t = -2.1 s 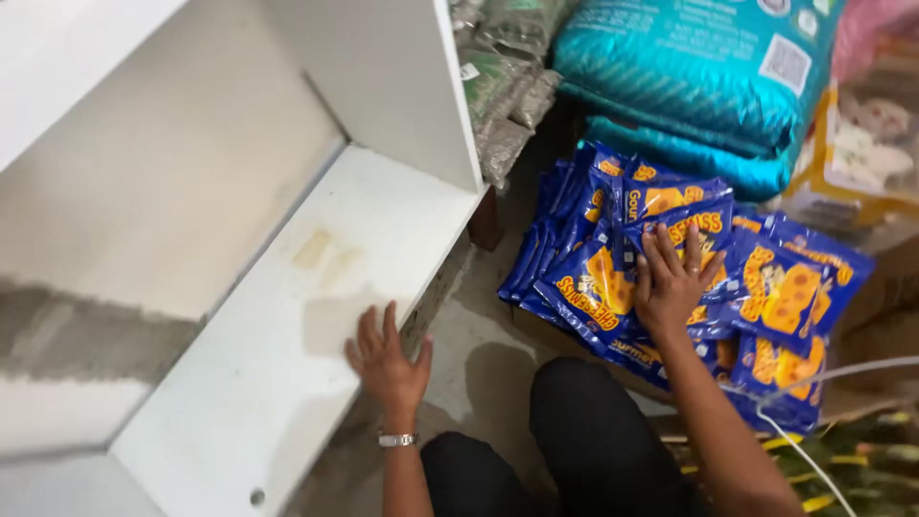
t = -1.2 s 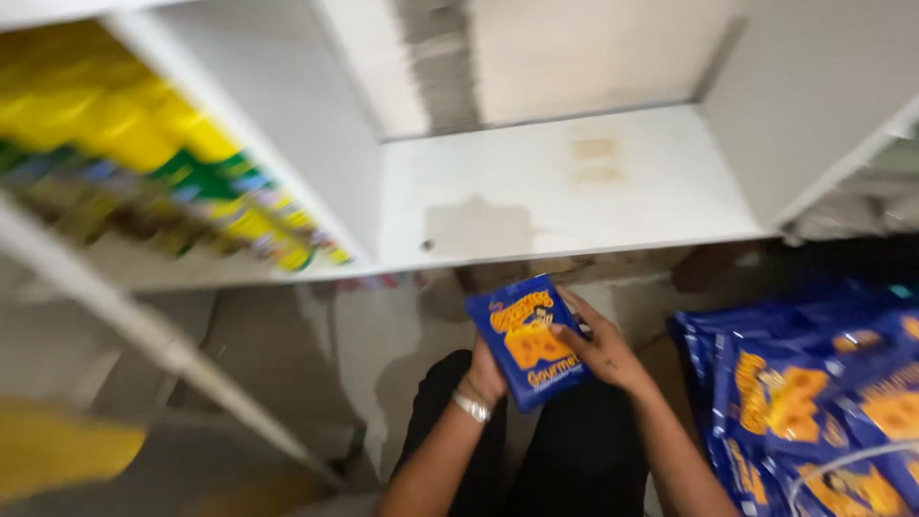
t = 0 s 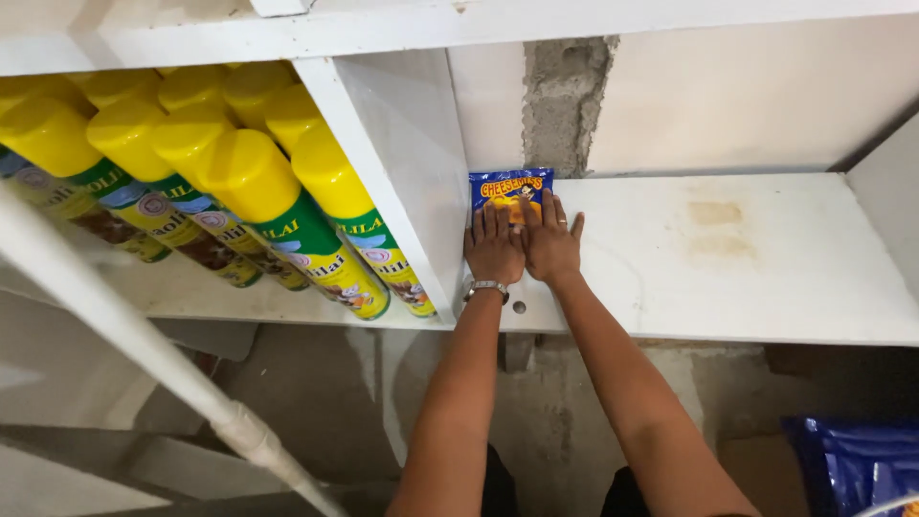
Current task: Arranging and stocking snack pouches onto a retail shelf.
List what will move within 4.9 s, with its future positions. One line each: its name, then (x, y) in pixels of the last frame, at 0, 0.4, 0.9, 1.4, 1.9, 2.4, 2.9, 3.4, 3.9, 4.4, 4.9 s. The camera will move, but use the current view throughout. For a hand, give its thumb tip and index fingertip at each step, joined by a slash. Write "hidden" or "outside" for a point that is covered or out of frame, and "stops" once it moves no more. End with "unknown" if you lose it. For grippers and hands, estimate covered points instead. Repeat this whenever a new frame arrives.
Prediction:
blue Cheesemiss pouch: (511, 204) (504, 203) (483, 192) stops
blue Cheesemiss pouch: outside outside outside outside outside (738, 440) (682, 353) (576, 336) (479, 246) (466, 257) (483, 249)
left hand: (517, 229)/(502, 206) (514, 241)/(493, 209) (725, 343)/(725, 322) outside/(877, 516) (831, 440)/(844, 446) (671, 385)/(729, 385) (657, 314)/(701, 324) (546, 330)/(551, 298) (459, 273)/(454, 239) (487, 267)/(476, 233) (501, 272)/(493, 238)
right hand: (517, 229)/(524, 195) (543, 237)/(548, 207) (715, 388)/(723, 354) outside outside (660, 464)/(712, 414) (701, 378)/(702, 343) (599, 349)/(632, 307) (496, 257)/(513, 217) (496, 260)/(514, 232) (516, 291)/(524, 261)

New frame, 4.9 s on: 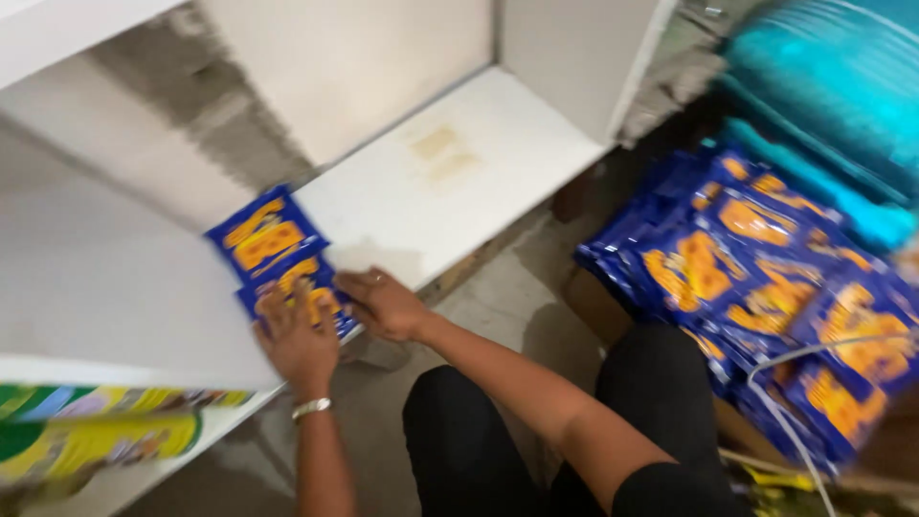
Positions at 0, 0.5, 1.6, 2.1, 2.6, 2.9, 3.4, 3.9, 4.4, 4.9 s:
blue Cheesemiss pouch: (294, 294) (285, 319) stops
blue Cheesemiss pouch: (689, 270) (689, 270) (680, 283) (569, 308) (445, 225) (438, 223) (420, 220) (425, 208) (353, 204) (326, 200)
left hand: (328, 302)/(298, 277) (545, 298)/(538, 271) (645, 283)/(625, 265) (582, 302)/(583, 277) (452, 245)/(422, 208) (441, 242)/(420, 214) (419, 238)/(389, 211) (436, 224)/(419, 192) (358, 213)/(339, 188) (333, 206)/(311, 185)
right hand: (351, 309)/(340, 278) (653, 295)/(651, 279) (682, 336)/(701, 305) (590, 311)/(587, 280) (458, 237)/(455, 204) (449, 238)/(442, 208) (435, 252)/(428, 211) (439, 274)/(463, 208) (390, 287)/(396, 224) (388, 281)/(394, 223)

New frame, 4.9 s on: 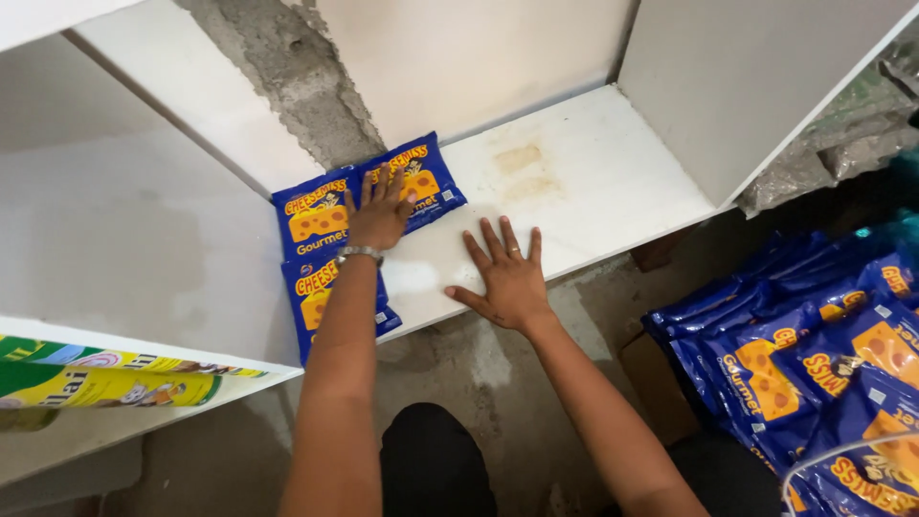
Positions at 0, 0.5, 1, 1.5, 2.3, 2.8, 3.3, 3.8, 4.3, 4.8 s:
blue Cheesemiss pouch: (408, 185) (409, 185) (390, 173) stops
blue Cheesemiss pouch: (879, 441) (879, 441) (879, 441) (875, 450) (862, 436) (755, 443) (594, 319) (437, 259) (400, 251) (400, 245)
left hand: (413, 195)/(397, 167) (418, 202)/(406, 171) (629, 241)/(639, 221) (801, 424)/(770, 419) (817, 387)/(825, 390) (662, 293)/(735, 361) (541, 297)/(582, 298) (397, 273)/(390, 246) (402, 241)/(393, 213) (424, 244)/(412, 212)
right hand: (448, 293)/(470, 232) (448, 298)/(472, 236) (633, 306)/(645, 272) outside outside (795, 445)/(789, 370) (660, 327)/(653, 317) (460, 244)/(469, 207) (417, 227)/(422, 199) (432, 246)/(423, 211)

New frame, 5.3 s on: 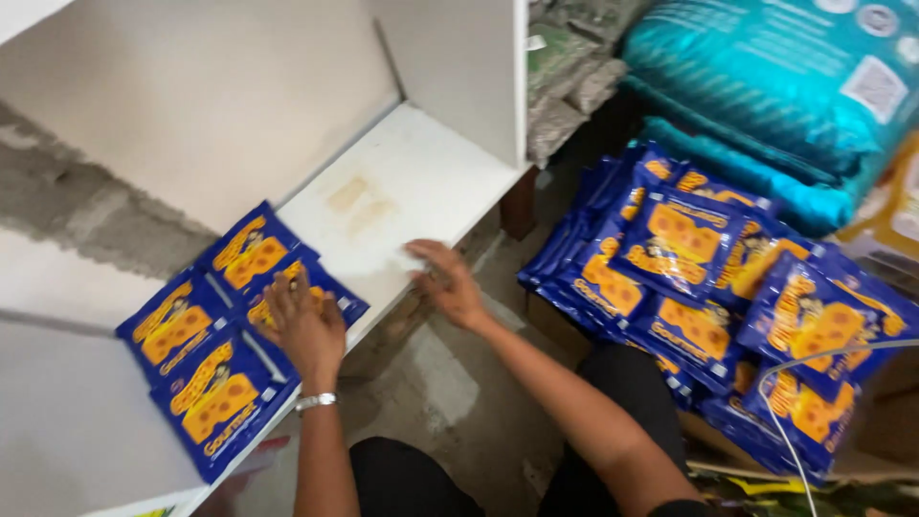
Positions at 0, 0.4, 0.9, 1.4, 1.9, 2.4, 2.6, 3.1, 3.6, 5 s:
blue Cheesemiss pouch: (681, 244) (673, 237) (666, 258) (603, 254) (581, 294) (540, 287) (481, 273) (278, 259) (252, 253) (161, 329)
left hand: (331, 292)/(305, 270) (555, 272)/(547, 240) (611, 306)/(609, 291) (580, 262)/(596, 247) (566, 289)/(572, 274) (516, 292)/(532, 272) (454, 283)/(474, 266) (254, 259)/(270, 253) (240, 253)/(231, 250) (235, 269)/(184, 247)
right hand: (410, 277)/(405, 248) (643, 216)/(674, 175) (670, 247)/(697, 237) (642, 265)/(635, 249) (596, 276)/(600, 272) (546, 251)/(556, 261) (497, 245)/(496, 247) (348, 249)/(339, 243) (347, 261)/(345, 253) (357, 270)/(352, 263)

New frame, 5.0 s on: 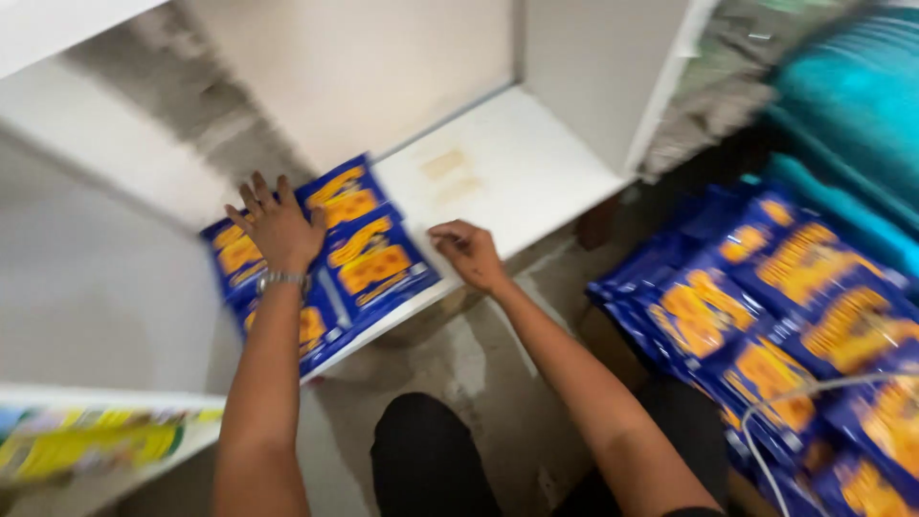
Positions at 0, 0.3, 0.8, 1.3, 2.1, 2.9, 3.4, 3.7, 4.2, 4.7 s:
blue Cheesemiss pouch: outside outside outside (910, 401) (752, 317) (528, 277) (352, 195) (345, 191) (345, 196) (335, 199)
left hand: (326, 211)/(287, 181) (546, 202)/(538, 167) (762, 333)/(768, 338) (808, 417)/(811, 425) (738, 342)/(758, 329) (514, 294)/(511, 254) (335, 208)/(315, 185) (337, 200)/(313, 177) (392, 196)/(362, 169) (401, 208)/(362, 171)
right hand: (438, 242)/(434, 234) (617, 239)/(615, 229) outside outside (794, 331)/(805, 313) (558, 302)/(550, 249) (430, 225)/(429, 201) (430, 241)/(428, 224) (432, 244)/(430, 227) (464, 245)/(460, 228)

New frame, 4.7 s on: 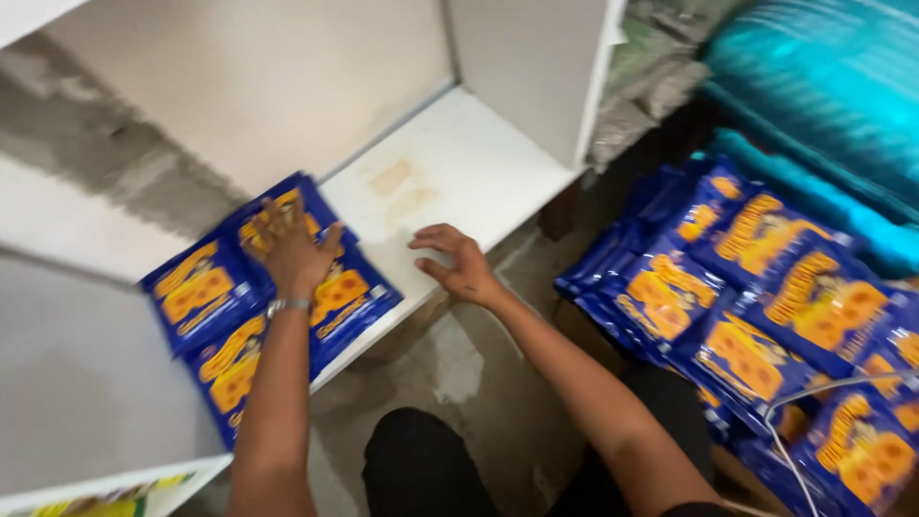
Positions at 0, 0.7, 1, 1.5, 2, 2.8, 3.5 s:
blue Cheesemiss pouch: (830, 307) (823, 299) (741, 305) (706, 315) (636, 304) (299, 298) (248, 352)
left hand: (350, 230)/(303, 195) (658, 316)/(662, 289) (696, 349)/(699, 348) (686, 319)/(705, 321) (625, 320)/(628, 302) (254, 299)/(221, 272) (283, 326)/(254, 299)
right hand: (418, 265)/(412, 247) (880, 308)/outside (801, 304)/(829, 304) (751, 316)/(763, 291) (658, 335)/(660, 283) (389, 286)/(382, 254) (378, 273)/(368, 256)

